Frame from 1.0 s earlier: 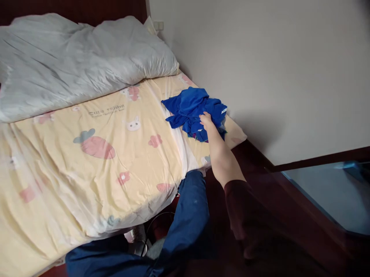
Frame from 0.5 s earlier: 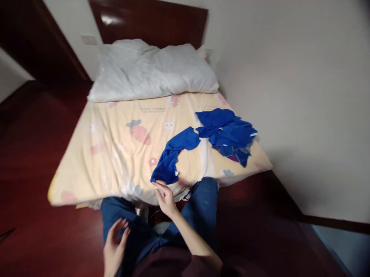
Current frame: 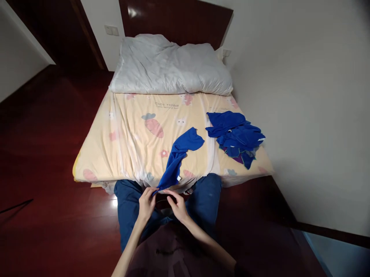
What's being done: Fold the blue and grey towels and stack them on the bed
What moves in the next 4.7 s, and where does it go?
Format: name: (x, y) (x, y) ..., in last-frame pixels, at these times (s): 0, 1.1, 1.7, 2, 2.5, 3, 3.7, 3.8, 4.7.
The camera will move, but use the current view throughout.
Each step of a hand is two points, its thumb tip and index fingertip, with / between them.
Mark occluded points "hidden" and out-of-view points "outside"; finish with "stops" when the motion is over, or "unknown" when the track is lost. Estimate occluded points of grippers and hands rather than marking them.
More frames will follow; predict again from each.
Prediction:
blue towel: (178, 155) (178, 158) (176, 161) (172, 182) (150, 171) (156, 156) (153, 158) (154, 154) (159, 141)
left hand: (155, 193)/(159, 190) (152, 199)/(148, 188) (141, 207)/(143, 207) (127, 232)/(129, 231) (69, 170)/(69, 165) (48, 150)/(52, 148) (69, 131)/(70, 132) (86, 128)/(87, 129) (118, 120)/(117, 122)
right hand: (169, 195)/(165, 191) (157, 194)/(157, 191) (173, 167)/(169, 168) (192, 157)/(193, 159) (222, 146)/(225, 146) (230, 143)/(230, 148) (221, 134)/(220, 140) (211, 132)/(210, 136) (196, 130)/(196, 127)

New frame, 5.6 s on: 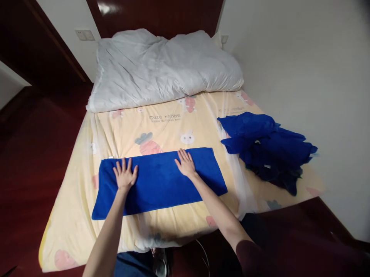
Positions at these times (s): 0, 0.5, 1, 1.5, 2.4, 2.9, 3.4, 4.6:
left hand: (137, 167)/(131, 159) (118, 165)/(106, 160) (153, 180)/(148, 169) (116, 206)/(106, 197) outside/(128, 258) (136, 275)/(132, 256) (138, 274)/(139, 260) (157, 161)/(157, 157)
right hand: (177, 160)/(178, 151) (205, 155)/(209, 148) (178, 171)/(177, 161) (203, 181)/(205, 170) (226, 213)/(224, 199) (216, 228)/(215, 214) (170, 233)/(171, 230) (165, 207)/(164, 213)

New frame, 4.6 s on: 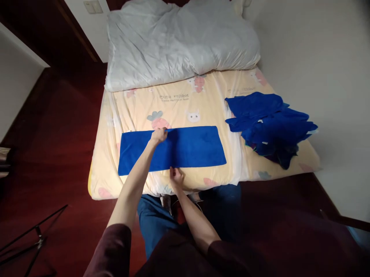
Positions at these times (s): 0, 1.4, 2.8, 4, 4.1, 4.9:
blue towel: (172, 148) (169, 149) (180, 134) (184, 139) (184, 129) (181, 162)
left hand: (166, 132)/(166, 130) (169, 123)/(168, 127) (48, 74)/(39, 66) (139, 121)/(134, 112) (138, 132)/(133, 118) (162, 186)/(157, 180)
right hand: (172, 168)/(171, 173) (171, 170)/(169, 173) (297, 66)/(282, 47) (238, 111)/(240, 110) (240, 122)/(239, 118) (203, 175)/(207, 175)

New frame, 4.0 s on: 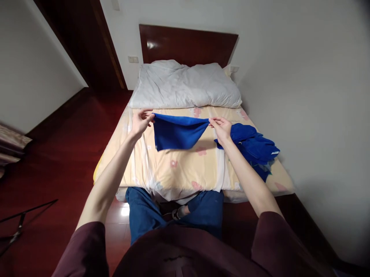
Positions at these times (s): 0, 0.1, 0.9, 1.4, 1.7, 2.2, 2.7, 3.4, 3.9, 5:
blue towel: (177, 132) (178, 125) (175, 161) (175, 162) (175, 162) (175, 162) (175, 165) (174, 165) (175, 160) (176, 157)
left hand: (156, 116)/(153, 112) (153, 121)/(151, 115) (157, 176)/(154, 173) (157, 179)/(154, 180) (156, 180)/(153, 182) (158, 164)/(156, 166) (159, 143)/(158, 145) (162, 144)/(161, 143) (163, 140)/(163, 136) (174, 162)/(173, 155)
right hand: (208, 119)/(211, 120) (209, 125)/(211, 125) (192, 176)/(195, 177) (193, 179)/(194, 177) (194, 181)/(196, 180) (190, 163)/(193, 166) (188, 145)/(188, 147) (189, 145)/(189, 146) (187, 142)/(187, 139) (176, 159)/(176, 153)

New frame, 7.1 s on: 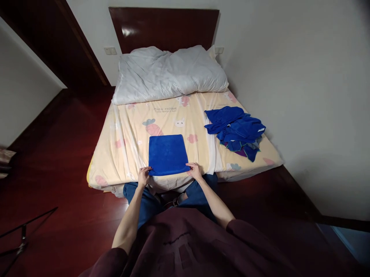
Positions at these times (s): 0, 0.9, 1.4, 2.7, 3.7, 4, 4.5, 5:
left hand: (148, 173)/(153, 169) (149, 168)/(149, 170) (149, 168)/(150, 169) (153, 170)/(157, 163) (149, 175)/(153, 171) (151, 173)/(152, 171) (150, 170)/(150, 174) (150, 169)/(150, 174)
right hand: (192, 169)/(186, 165) (188, 162)/(188, 163) (188, 161)/(188, 164) (185, 166)/(180, 161) (192, 171)/(187, 165) (192, 172)/(187, 166) (190, 166)/(190, 169) (190, 164)/(191, 170)

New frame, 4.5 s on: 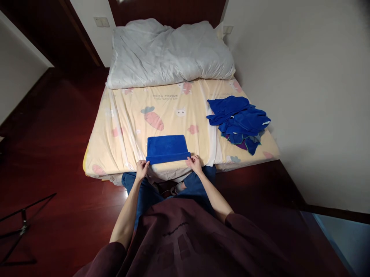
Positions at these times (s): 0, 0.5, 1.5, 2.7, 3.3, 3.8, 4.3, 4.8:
left hand: (148, 161)/(148, 165) (148, 160)/(148, 165) (156, 164)/(157, 156) (149, 164)/(149, 161) (148, 161)/(146, 161) (148, 162)/(146, 160) (157, 164)/(158, 156) (152, 163)/(156, 154)
right hand: (189, 158)/(189, 160) (189, 156)/(190, 161) (182, 160)/(180, 153) (189, 162)/(186, 159) (189, 157)/(190, 155) (188, 158)/(190, 156) (181, 161)/(179, 153) (185, 161)/(179, 153)

